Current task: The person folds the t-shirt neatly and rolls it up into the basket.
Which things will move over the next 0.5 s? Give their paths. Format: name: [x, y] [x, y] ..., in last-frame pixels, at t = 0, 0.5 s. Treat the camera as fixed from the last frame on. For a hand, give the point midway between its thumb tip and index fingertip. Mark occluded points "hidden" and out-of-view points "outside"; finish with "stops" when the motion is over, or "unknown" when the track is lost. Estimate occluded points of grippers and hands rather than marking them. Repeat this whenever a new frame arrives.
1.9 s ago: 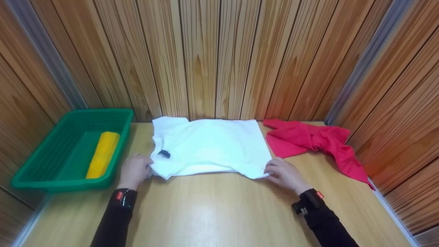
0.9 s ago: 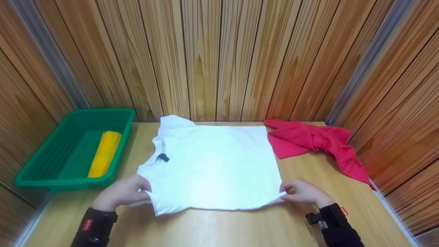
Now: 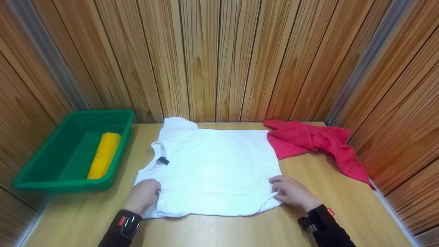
white t-shirt: [213, 172] [212, 160]
left hand: [160, 195] [161, 176]
right hand: [278, 196] [270, 177]

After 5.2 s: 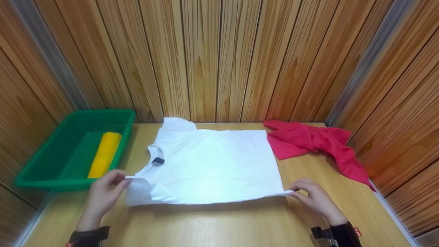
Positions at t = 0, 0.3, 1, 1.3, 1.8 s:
left hand: [133, 178] [133, 177] [141, 155] [145, 146] [149, 139]
right hand: [292, 193] [292, 192] [288, 174] [287, 169] [285, 165]

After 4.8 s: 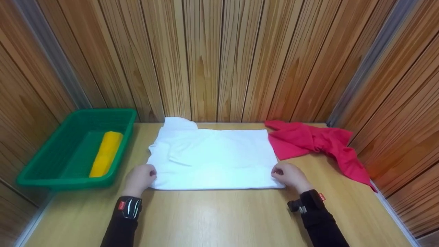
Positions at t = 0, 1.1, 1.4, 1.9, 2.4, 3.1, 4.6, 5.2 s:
white t-shirt: [213, 159] [213, 167] [213, 172] [212, 178] [212, 182] stops
left hand: [160, 176] [155, 191] [152, 198] [150, 205] [148, 210] [162, 192] [178, 178] [172, 187]
right hand: [276, 176] [279, 190] [280, 195] [282, 201] [283, 206] stops

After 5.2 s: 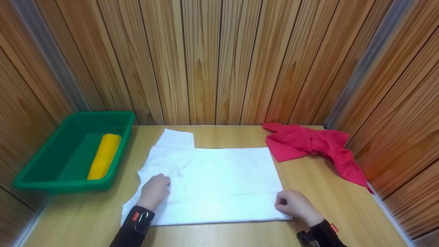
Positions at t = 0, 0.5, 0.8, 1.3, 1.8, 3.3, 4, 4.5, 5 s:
white t-shirt: [211, 185] [211, 186] [210, 187] [210, 187] [211, 187] [211, 194] stops
left hand: [171, 189] [170, 191] [169, 182] [160, 165] [153, 161] [158, 173] [158, 172] [156, 168] [152, 161]
right hand: [281, 208] [281, 208] [276, 193] [273, 167] [272, 159] [276, 167] [272, 157] stops

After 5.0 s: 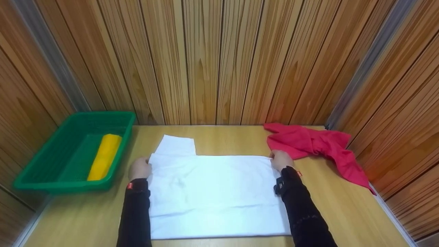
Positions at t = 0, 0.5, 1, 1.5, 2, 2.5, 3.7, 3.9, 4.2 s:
left hand: [152, 162] [156, 159] [166, 163] [180, 189] [179, 193] [163, 174] [155, 166] [155, 155] [158, 142]

